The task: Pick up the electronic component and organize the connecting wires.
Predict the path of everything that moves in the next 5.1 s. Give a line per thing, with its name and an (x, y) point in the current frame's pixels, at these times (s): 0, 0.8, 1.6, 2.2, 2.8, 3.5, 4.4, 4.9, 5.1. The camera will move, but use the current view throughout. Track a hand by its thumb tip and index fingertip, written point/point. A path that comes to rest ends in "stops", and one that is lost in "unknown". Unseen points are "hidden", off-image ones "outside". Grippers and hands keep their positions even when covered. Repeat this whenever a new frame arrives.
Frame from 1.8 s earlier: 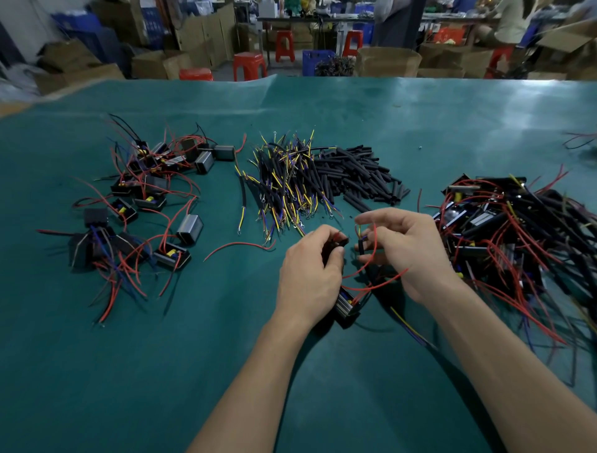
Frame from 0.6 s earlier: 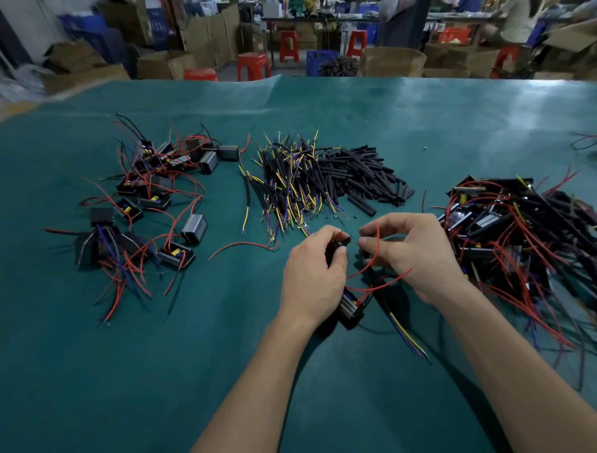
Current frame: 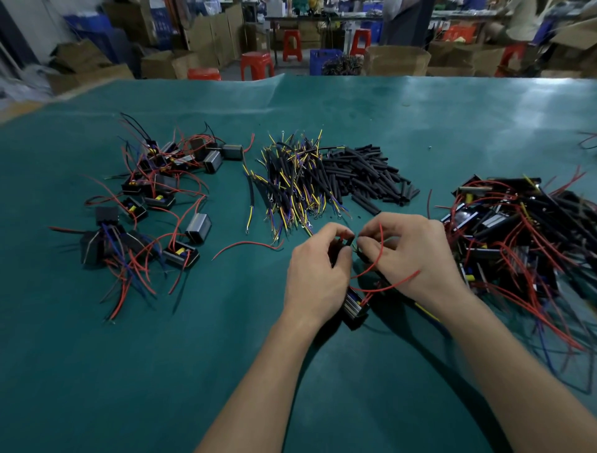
small metal-cased electronic module with red wires: (354, 304) (353, 305) (355, 312) (360, 317) (354, 311) stops
black-sleeved yellow and purple wire pair: (393, 287) (381, 277) (399, 285) (412, 291) (395, 284) (395, 291) (398, 283) (394, 281) (390, 284)
left hand: (348, 248)/(353, 239) (348, 250)/(350, 244) (352, 253)/(352, 250) (364, 255)/(366, 254) (354, 252)/(350, 257) (360, 254)/(357, 258) stops
right hand: (364, 240)/(362, 241) (359, 245)/(352, 240) (356, 247)/(355, 242) (369, 256)/(373, 246) (354, 248)/(356, 233) (366, 250)/(372, 252) (361, 255)/(361, 245) (359, 250)/(358, 248) (361, 246)/(365, 248)

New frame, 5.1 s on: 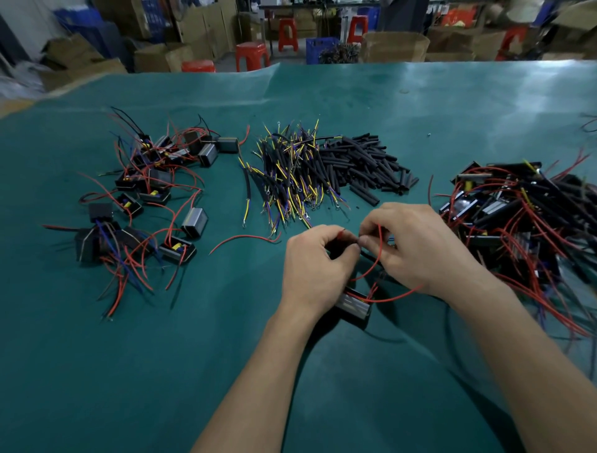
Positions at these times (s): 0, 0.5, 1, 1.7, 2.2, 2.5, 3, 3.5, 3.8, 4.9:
small metal-cased electronic module with red wires: (354, 305) (351, 302) (349, 300) (348, 294) (339, 295) stops
black-sleeved yellow and purple wire pair: (390, 275) (399, 290) (380, 294) (373, 292) (354, 297) (354, 297) (358, 300) (352, 300) stops
left hand: (355, 246)/(355, 247) (355, 243)/(361, 242) (350, 237)/(352, 237) (344, 235)/(353, 236) (338, 228)/(347, 227) (338, 229)/(348, 228) (352, 247)/(354, 234) (354, 247)/(358, 234) (348, 246)/(357, 235) (348, 241)/(351, 236)
right hand: (360, 236)/(363, 238) (362, 239)/(353, 237) (360, 232)/(357, 228) (356, 233)/(362, 229) (352, 233)/(352, 233) (352, 232)/(351, 230) (356, 234)/(349, 228) (356, 237)/(357, 232) (358, 240)/(365, 229) (360, 237)/(356, 238)

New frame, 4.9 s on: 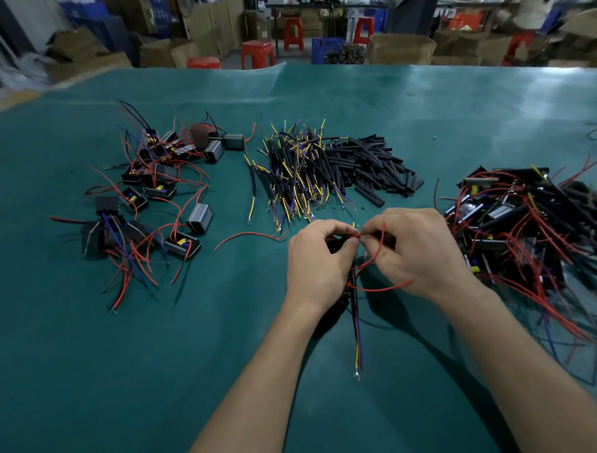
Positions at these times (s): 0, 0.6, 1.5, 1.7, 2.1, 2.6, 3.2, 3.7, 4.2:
right hand: (366, 238)/(362, 238) (367, 243)/(368, 249) (356, 240)/(357, 232) (359, 238)/(360, 237) (365, 244)/(374, 252) (359, 239)/(368, 244) (360, 236)/(364, 238) (369, 241)/(368, 253) (364, 236)/(368, 240)

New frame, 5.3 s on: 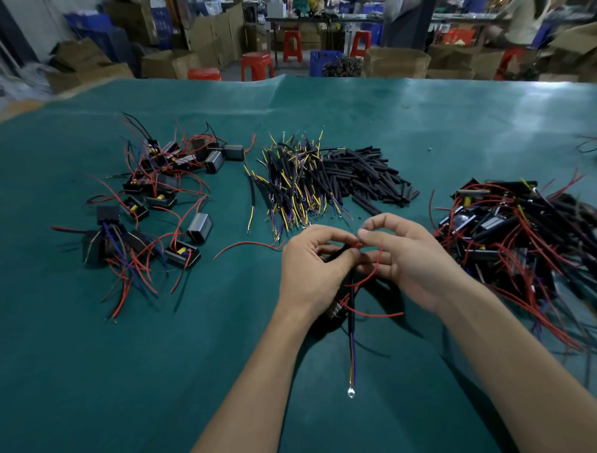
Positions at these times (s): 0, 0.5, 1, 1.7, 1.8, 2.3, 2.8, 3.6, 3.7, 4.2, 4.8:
small metal-cased electronic module with red wires: (337, 308) (334, 309) (336, 310) (339, 317) (339, 318) (339, 317) (345, 326) (349, 317) stops
black-sleeved yellow and purple wire pair: (352, 316) (402, 300) (420, 288) (433, 297) (431, 299) (434, 296) (437, 294) (428, 287) (428, 287) (423, 302) (422, 301)
left hand: (357, 252)/(358, 242) (356, 250)/(357, 243) (350, 261)/(361, 243) (363, 267)/(372, 245) (359, 268)/(370, 241) (353, 263)/(367, 258) (360, 265)/(373, 259) (353, 265)/(362, 257) (351, 264)/(361, 253) (357, 262)/(366, 251) (364, 255)/(364, 251)
right hand: (357, 235)/(363, 233) (363, 232)/(372, 230) (362, 250)/(377, 238) (377, 265)/(377, 247) (379, 263)/(379, 246) (380, 266)/(380, 251) (379, 265)/(380, 253) (379, 268)/(375, 244) (379, 264)/(376, 244) (372, 273)/(365, 250) (373, 256)/(383, 244)

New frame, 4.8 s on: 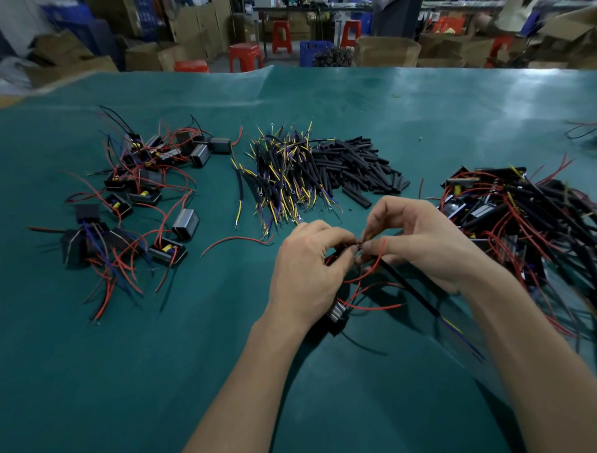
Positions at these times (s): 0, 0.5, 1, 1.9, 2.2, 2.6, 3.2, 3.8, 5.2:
small metal-cased electronic module with red wires: (338, 311) (336, 313) (335, 317) (332, 314) (333, 315) (335, 318) (336, 315) (336, 317) (344, 324)
black-sleeved yellow and purple wire pair: (412, 291) (418, 287) (417, 283) (420, 279) (420, 282) (419, 277) stops
left hand: (354, 247)/(354, 243) (349, 255)/(357, 248) (354, 265)/(354, 250) (345, 258)/(350, 250) (346, 261)/(355, 252) (355, 266)/(357, 253) (349, 254)/(352, 252) (350, 256)/(353, 253) (352, 263)/(350, 268)
right hand: (363, 248)/(372, 235) (361, 252)/(370, 236) (361, 259)/(368, 242) (361, 257)/(367, 239) (360, 261)/(368, 244) (360, 257)/(367, 240) (369, 257)/(368, 239) (369, 259)/(368, 244) (362, 258)/(368, 242)

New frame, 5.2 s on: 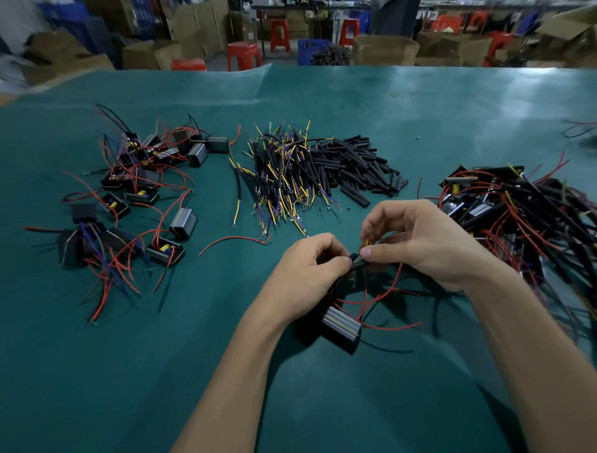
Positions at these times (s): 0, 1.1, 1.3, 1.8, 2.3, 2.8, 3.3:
small metal-cased electronic module with red wires: (342, 323) (339, 328) (340, 327) (340, 328) (340, 328) (339, 312) (332, 313)
black-sleeved yellow and purple wire pair: (417, 274) (418, 276) (419, 277) (419, 279) (420, 281) (414, 259) (413, 273)
left hand: (350, 262)/(348, 268) (351, 261)/(355, 263) (351, 265)/(355, 263) (350, 266)/(358, 264) (359, 267)/(355, 253) (345, 257)/(347, 248) (349, 258)/(341, 247)
right hand: (360, 257)/(367, 241) (360, 261)/(367, 243) (359, 259)/(367, 246) (363, 264)/(369, 250) (357, 261)/(366, 253) (374, 247)/(378, 230) (361, 267)/(367, 250)

